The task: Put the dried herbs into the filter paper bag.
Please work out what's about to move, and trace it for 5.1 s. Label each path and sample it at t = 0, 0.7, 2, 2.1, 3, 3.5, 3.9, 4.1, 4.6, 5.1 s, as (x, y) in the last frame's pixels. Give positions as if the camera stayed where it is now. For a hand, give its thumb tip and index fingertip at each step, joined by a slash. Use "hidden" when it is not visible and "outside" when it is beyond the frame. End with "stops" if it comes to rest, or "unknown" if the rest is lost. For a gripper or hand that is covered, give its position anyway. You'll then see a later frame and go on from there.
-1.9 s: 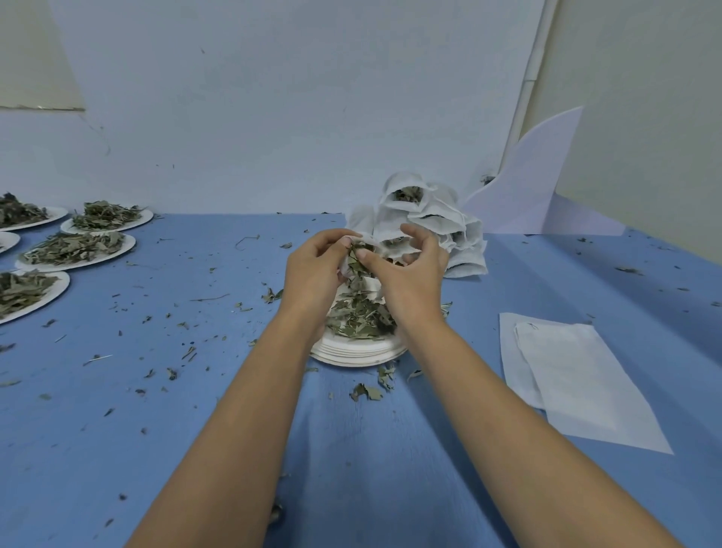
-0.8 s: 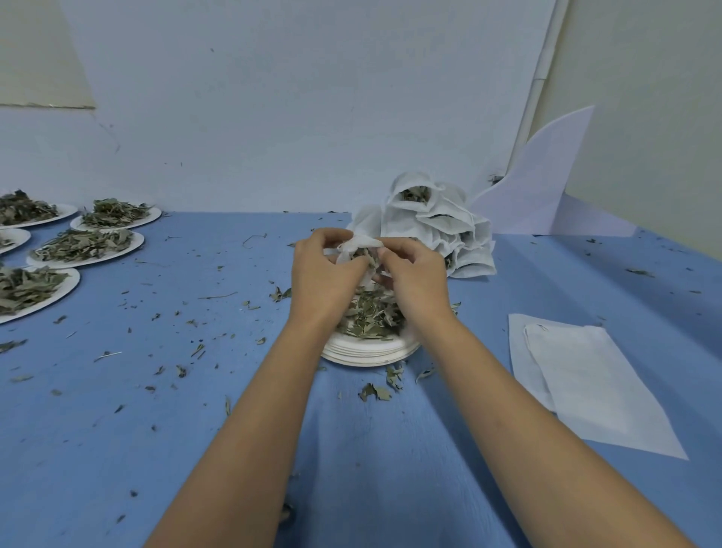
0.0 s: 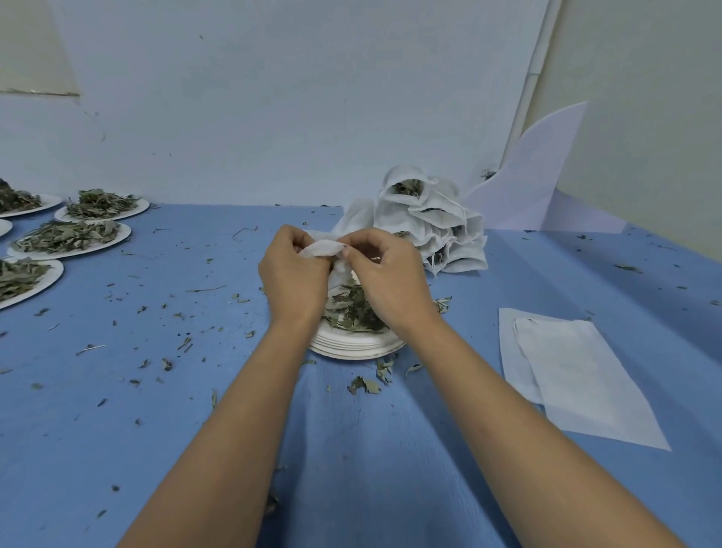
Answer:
white filter paper bag with herbs: (329, 254) (320, 246) (282, 228) (285, 228) (294, 232) (292, 234) (294, 240) (295, 243) (315, 243) (305, 236)
bunch of dried green herbs: (355, 310) (355, 310) (342, 309) (339, 308) (350, 302) (338, 306) (335, 298) (341, 300) (339, 302) (329, 292)
left hand: (328, 245)/(318, 250) (298, 229)/(298, 225) (255, 229)/(251, 226) (259, 229)/(255, 226) (267, 233)/(263, 227) (264, 236)/(259, 229) (269, 242)/(263, 235) (267, 242)/(260, 240) (296, 246)/(291, 243) (282, 239)/(278, 238)
right hand: (346, 246)/(334, 243) (373, 237)/(374, 237) (322, 291)/(326, 291) (319, 290)/(322, 282) (365, 264)/(357, 261) (329, 319)/(319, 283) (350, 289)/(329, 280) (343, 279)/(333, 248) (333, 268)/(327, 284) (332, 298)/(323, 286)

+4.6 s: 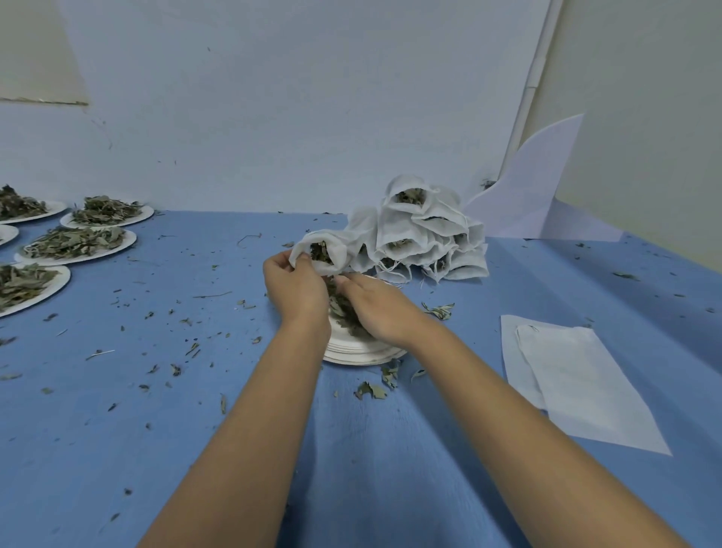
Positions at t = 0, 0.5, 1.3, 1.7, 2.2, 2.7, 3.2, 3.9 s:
white filter paper bag with herbs: (322, 251) (311, 244) (314, 240) (332, 242) (302, 251) (296, 254) (319, 242) (337, 240)
bunch of dried green herbs: (344, 308) (334, 299) (358, 283) (367, 277) (368, 286) (366, 283) (370, 282) (381, 283)
left hand: (302, 254)/(298, 251) (289, 247)/(285, 246) (297, 242)/(296, 240) (339, 241)/(342, 246) (349, 245)/(351, 249) (347, 246)/(349, 250) (354, 257)/(363, 246) (391, 293)/(387, 256)
right hand: (339, 275)/(333, 291) (337, 304)/(328, 292) (362, 272)/(347, 262) (372, 265)/(362, 253) (368, 266)/(346, 259) (362, 277)/(355, 254) (368, 278)/(352, 260) (379, 284)/(366, 271)

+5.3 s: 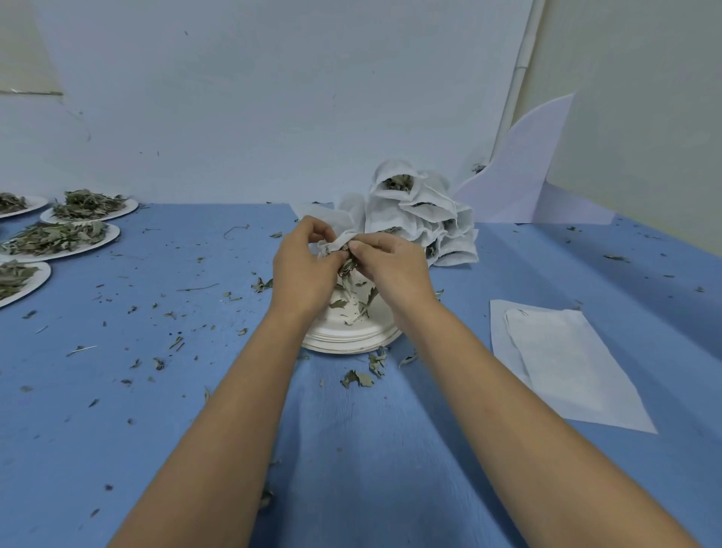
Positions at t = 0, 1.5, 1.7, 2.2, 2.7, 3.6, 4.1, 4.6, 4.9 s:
white filter paper bag with herbs: (331, 228) (344, 244) (347, 244) (345, 251) (321, 250) (318, 236) (298, 230) (290, 228) (287, 227)
bunch of dried green herbs: (350, 271) (357, 303) (357, 303) (357, 303) (357, 303) (357, 303) (333, 295) (303, 291) (303, 287)
left hand: (345, 247)/(336, 236) (338, 239)/(328, 231) (354, 261)/(345, 228) (361, 270)/(345, 238) (298, 248)/(301, 242) (304, 224)/(300, 221) (274, 215)/(273, 217) (268, 217)/(267, 218) (264, 217)/(264, 220)
right hand: (351, 243)/(342, 239) (365, 242)/(360, 239) (372, 241)/(367, 236) (372, 252)/(362, 245) (333, 255)/(324, 260) (371, 243)/(369, 253) (349, 301)/(345, 290) (314, 277)/(330, 297) (299, 295)/(294, 276)

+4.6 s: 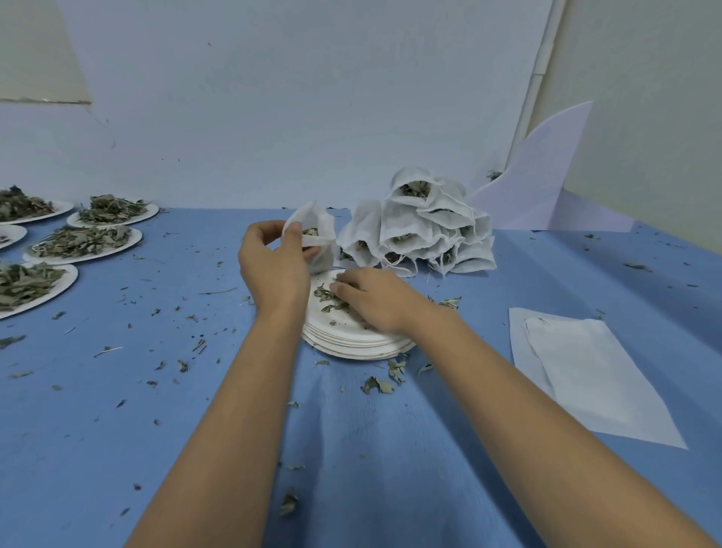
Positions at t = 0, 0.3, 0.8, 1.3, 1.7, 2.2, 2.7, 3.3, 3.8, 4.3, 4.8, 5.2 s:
white filter paper bag with herbs: (311, 234) (308, 233) (308, 234) (340, 244) (353, 255) (358, 269) (355, 255) (341, 252) (349, 258) (340, 257) (332, 259) (339, 249)
bunch of dried green herbs: (332, 297) (332, 294) (351, 301) (376, 250) (362, 243) hidden hidden (350, 250) (352, 253) (347, 259) (347, 264) (351, 248)
left hand: (290, 223)/(289, 224) (286, 223)/(286, 226) (286, 223)/(283, 226) (325, 232)/(323, 233) (335, 229)/(338, 235) (356, 237)/(359, 239) (375, 270)/(369, 241) (344, 251)/(349, 242) (345, 250)/(344, 245) (337, 254)/(325, 248) (315, 257)/(311, 254) (337, 250)/(327, 241)
right hand: (333, 283)/(348, 303) (319, 300)/(313, 281) (350, 293)/(334, 296) (370, 235)/(370, 220) (362, 236)/(359, 218) (370, 256)/(349, 249) (373, 268)/(344, 254) (361, 259)/(361, 239) (359, 255)/(358, 254) (358, 250)/(355, 249) (357, 262)/(350, 250) (351, 256)/(350, 233)

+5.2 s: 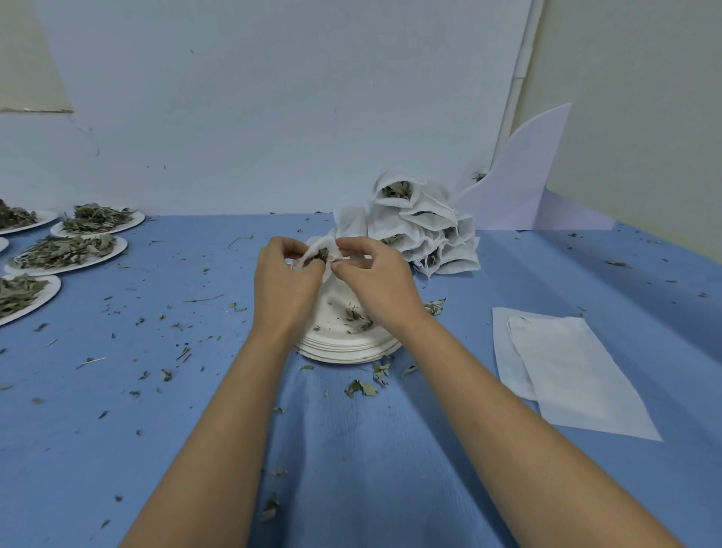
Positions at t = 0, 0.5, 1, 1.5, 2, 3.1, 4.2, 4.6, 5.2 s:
white filter paper bag with herbs: (322, 254) (313, 263) (311, 262) (315, 259) (348, 262) (345, 258) (327, 262) (342, 269) (321, 226)
left hand: (320, 256)/(310, 247) (295, 258)/(290, 261) (296, 258)/(288, 259) (304, 252)/(294, 254) (341, 259)/(343, 258) (339, 267)/(342, 260) (325, 259)/(317, 259) (306, 270)/(321, 260) (298, 256)/(305, 213)
right hand: (334, 261)/(332, 238) (355, 289)/(353, 269) (355, 306)/(342, 298) (355, 275)/(346, 275) (362, 263)/(352, 259) (343, 269)/(343, 264) (333, 279)/(333, 261) (357, 258)/(360, 251) (350, 250)/(337, 211)

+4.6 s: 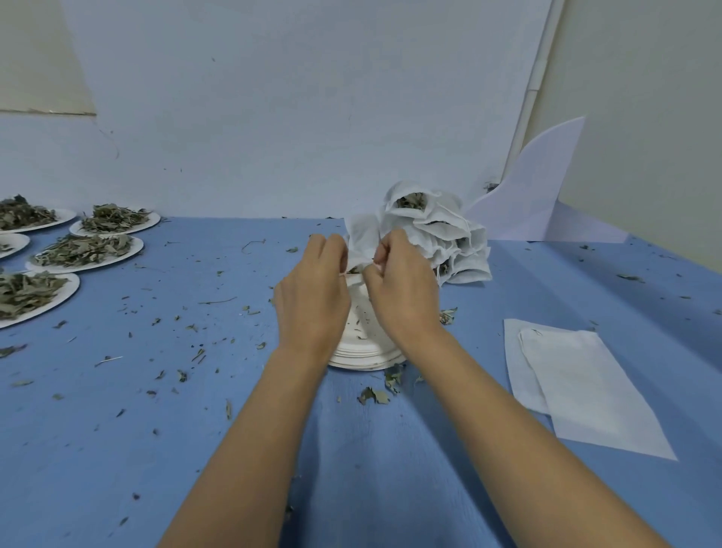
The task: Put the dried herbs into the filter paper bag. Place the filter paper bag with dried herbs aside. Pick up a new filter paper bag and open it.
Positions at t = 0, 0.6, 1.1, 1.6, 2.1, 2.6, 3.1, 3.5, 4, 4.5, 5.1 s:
white filter paper bag with herbs: (357, 277) (337, 234) (356, 168) (373, 201) (375, 212) stops
empty white filter paper bag: (592, 390) (592, 390) (592, 390) (592, 390) (592, 390) (577, 382) (483, 352) (408, 303) (309, 237) (315, 271) (326, 269)
left hand: (321, 277)/(337, 267) (314, 262)/(321, 220) (344, 207)/(339, 165) (363, 227)/(361, 200) (492, 307)/(495, 296) (510, 329)/(499, 327) (452, 307)/(455, 291) (381, 234)/(385, 220) (289, 231)/(284, 216) (295, 262)/(294, 264) (308, 267)/(310, 267)
right hand: (371, 266)/(375, 259) (365, 258)/(353, 219) (372, 192)/(363, 153) (377, 207)/(382, 177) (526, 273)/(504, 274) (524, 300)/(501, 299) (491, 287)/(482, 274) (435, 240)/(432, 229) (329, 227)/(328, 211) (326, 258)/(324, 260) (347, 260)/(347, 266)

